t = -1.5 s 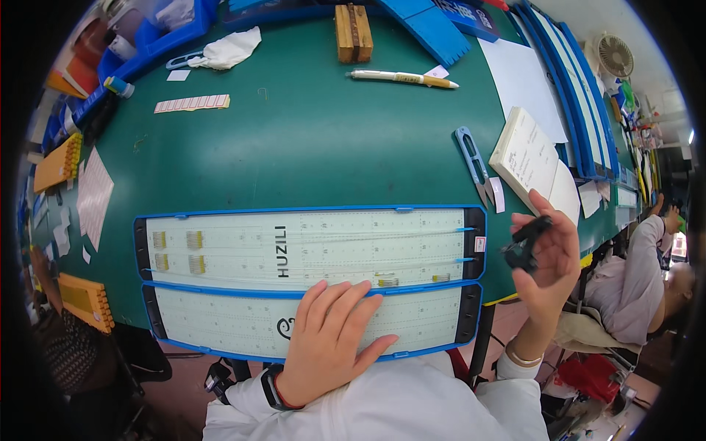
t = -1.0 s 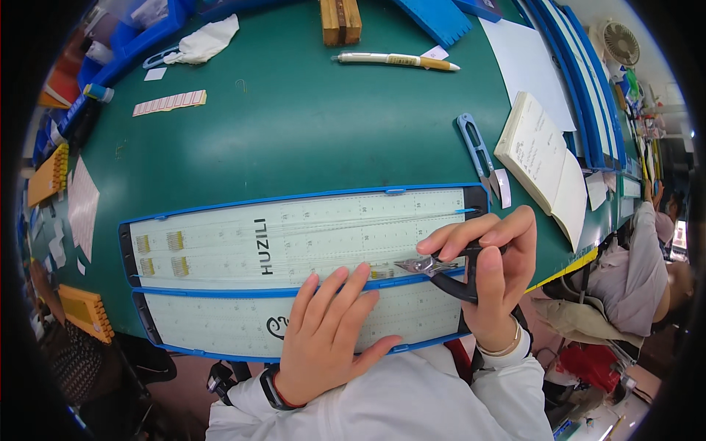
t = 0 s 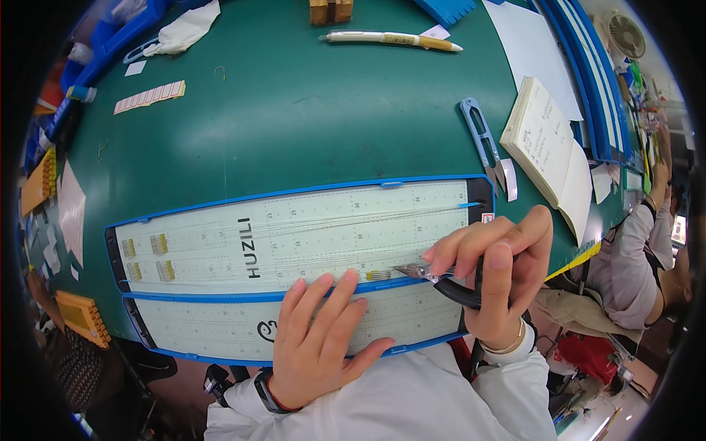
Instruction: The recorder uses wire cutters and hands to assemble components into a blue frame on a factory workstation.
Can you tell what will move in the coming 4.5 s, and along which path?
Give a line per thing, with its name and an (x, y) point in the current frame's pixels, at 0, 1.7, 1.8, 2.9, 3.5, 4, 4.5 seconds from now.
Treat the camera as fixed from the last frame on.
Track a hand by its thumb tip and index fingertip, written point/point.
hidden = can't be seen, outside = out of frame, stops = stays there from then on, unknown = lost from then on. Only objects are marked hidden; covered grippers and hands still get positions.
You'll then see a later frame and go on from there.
black-handled wire cutters: (446, 277) (553, 227) (537, 221) stops
small gold fishing hook with line: (222, 73) (222, 73) (222, 73) (367, 136) hidden hidden (424, 278)
left hand: (384, 339)/(357, 304) (390, 335)/(367, 309) (394, 334)/(370, 307) (385, 370)/(363, 316) (381, 359)/(352, 292) (422, 368)/(391, 300) (431, 361)/(406, 289)
right hand: (483, 249)/(500, 241) (526, 217)/(539, 202) (520, 216)/(532, 192) (388, 118)/(372, 121) (473, 167)/(461, 145) (442, 272)/(425, 245) (470, 259)/(471, 242)

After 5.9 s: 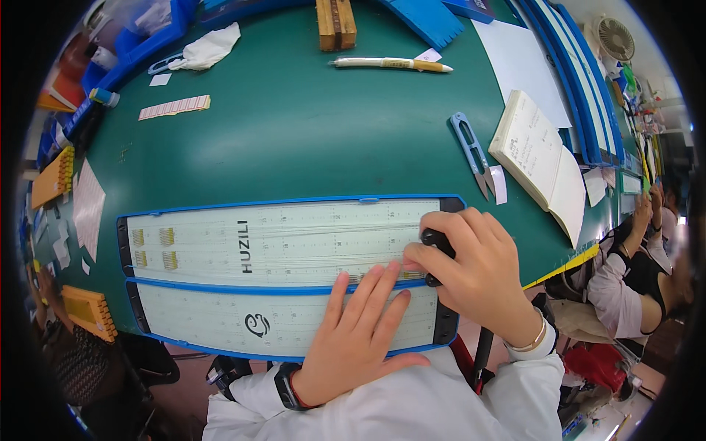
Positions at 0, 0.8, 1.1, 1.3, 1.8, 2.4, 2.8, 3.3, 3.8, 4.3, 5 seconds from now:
black-handled wire cutters: (436, 249) (496, 270) (475, 270) (469, 272) (469, 275) (467, 275) (466, 275) (465, 276) (519, 245) (508, 206) (508, 206)
left hand: (426, 363)/(398, 297) (420, 362)/(399, 301) (422, 354)/(396, 298) (422, 351)/(395, 300) (416, 357)/(393, 302) (416, 356)/(393, 302) (417, 354)/(381, 329) (418, 354)/(381, 328) (422, 350)/(386, 323) (415, 337)/(393, 312) (405, 337)/(383, 304)
right hand: (421, 267)/(422, 257) (507, 262)/(537, 236) (531, 255)/(517, 246) (525, 254)/(511, 247) (530, 254)/(516, 248) (524, 252)/(513, 248) (519, 252)/(512, 246) (514, 254)/(511, 246) (482, 252)/(519, 209) (577, 270)/(584, 267) (577, 247)/(579, 246)

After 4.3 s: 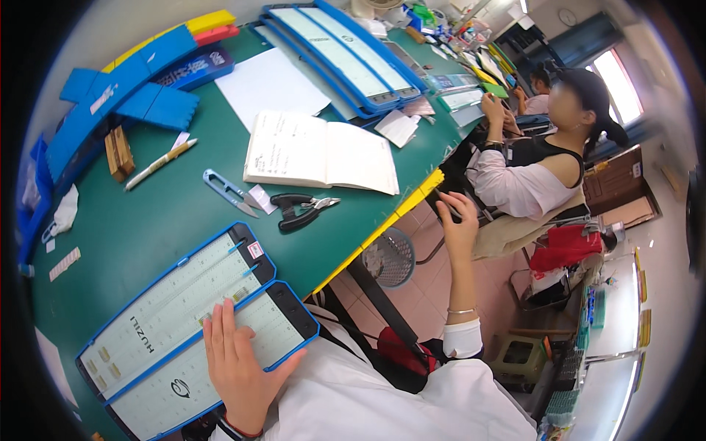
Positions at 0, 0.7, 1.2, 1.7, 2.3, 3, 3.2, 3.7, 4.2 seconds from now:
left hand: (293, 350)/(248, 338) (286, 354)/(239, 335) (332, 384)/(327, 355) (140, 392)/(147, 375) (147, 388)/(145, 383) (112, 399)/(94, 390) (112, 398)/(95, 389) (111, 396)/(95, 388) (123, 393)/(101, 377)
right hand: (439, 204)/(445, 197) (427, 186)/(430, 184) (324, 397)/(332, 383) (272, 87)/(262, 80) (161, 362)/(135, 357) (99, 375)/(99, 369) (101, 378)/(101, 373) (101, 379)/(102, 373) (111, 370)/(110, 367)

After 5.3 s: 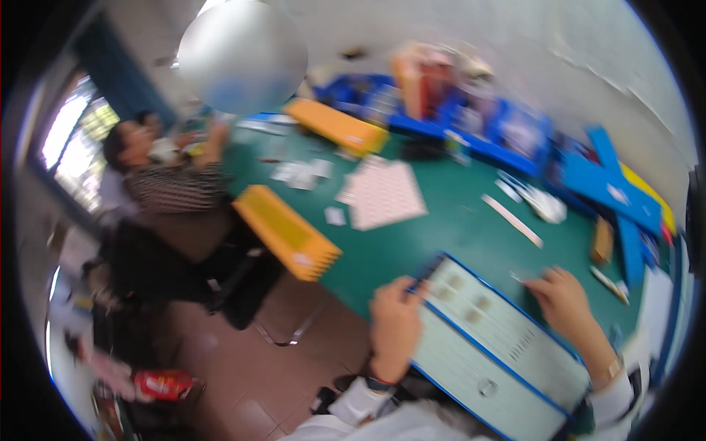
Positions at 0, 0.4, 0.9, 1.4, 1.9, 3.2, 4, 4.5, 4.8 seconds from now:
small gold fishing hook with line: hidden hidden hidden hidden (578, 313) (549, 310) (586, 292) stops
left hand: (410, 302)/(426, 283) (426, 301)/(431, 286) (394, 300)/(414, 280) (389, 297)/(408, 280) (387, 298)/(408, 281) (387, 306)/(408, 287) (384, 290)/(403, 274) stops
right hand: (541, 295)/(533, 290) (578, 324)/(579, 319) (581, 302)/(580, 296) (567, 329)/(572, 323) (557, 340)/(564, 339) (551, 308)/(556, 307) (549, 320)/(553, 321) (568, 314)/(568, 308) (570, 318)/(569, 310)

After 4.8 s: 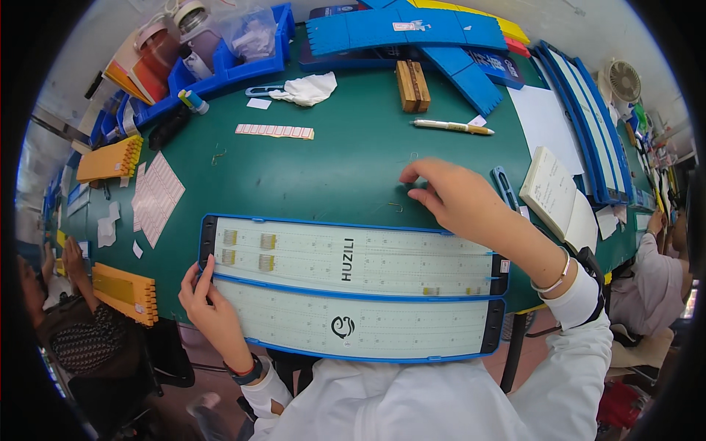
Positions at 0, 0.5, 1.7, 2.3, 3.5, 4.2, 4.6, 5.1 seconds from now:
black-handled wire cutters: hidden hidden (540, 238) (495, 244) (480, 244) stops
small gold fishing hook with line: (395, 205) (406, 176) (428, 286) stops
left hand: (207, 287)/(207, 259) (210, 287)/(211, 258) (415, 328)/(414, 294) (426, 342)/(413, 298) (435, 355)/(417, 303) (432, 356)/(414, 307) (433, 359)/(412, 311) (431, 363)/(408, 321)
right hand: (416, 194)/(410, 185) (440, 210)/(422, 196) (531, 264)/(541, 221) (516, 257)/(511, 246) (510, 248)/(503, 254) (511, 247)/(507, 252) (510, 248)/(507, 254) (506, 250)/(503, 254)

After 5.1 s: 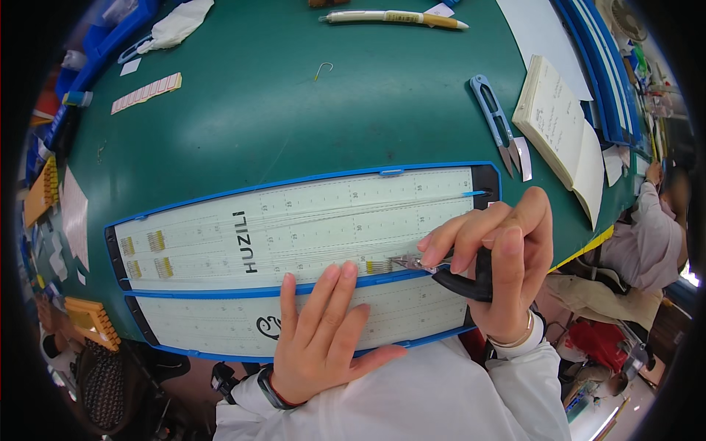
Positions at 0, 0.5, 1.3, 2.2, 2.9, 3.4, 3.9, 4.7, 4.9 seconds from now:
black-handled wire cutters: (450, 270) (592, 299) (433, 67) (559, 255) (500, 251) stops
small gold fishing hook with line: (323, 69) (323, 69) (396, 96) hidden (448, 251) stops
left hand: (397, 352)/(356, 313) (409, 348)/(361, 318) (406, 353)/(371, 302) (451, 348)/(417, 298) (437, 330)/(400, 307) (435, 328)/(397, 309) (433, 324)/(395, 307) (434, 321)/(393, 309) (433, 322)/(392, 312)
right hand: (503, 233)/(495, 234) (666, 316)/(645, 271) (423, 84)/(423, 82) (559, 267)/(567, 233) (577, 207)/(539, 222) (576, 212)/(538, 225) (584, 207)/(547, 224) stops

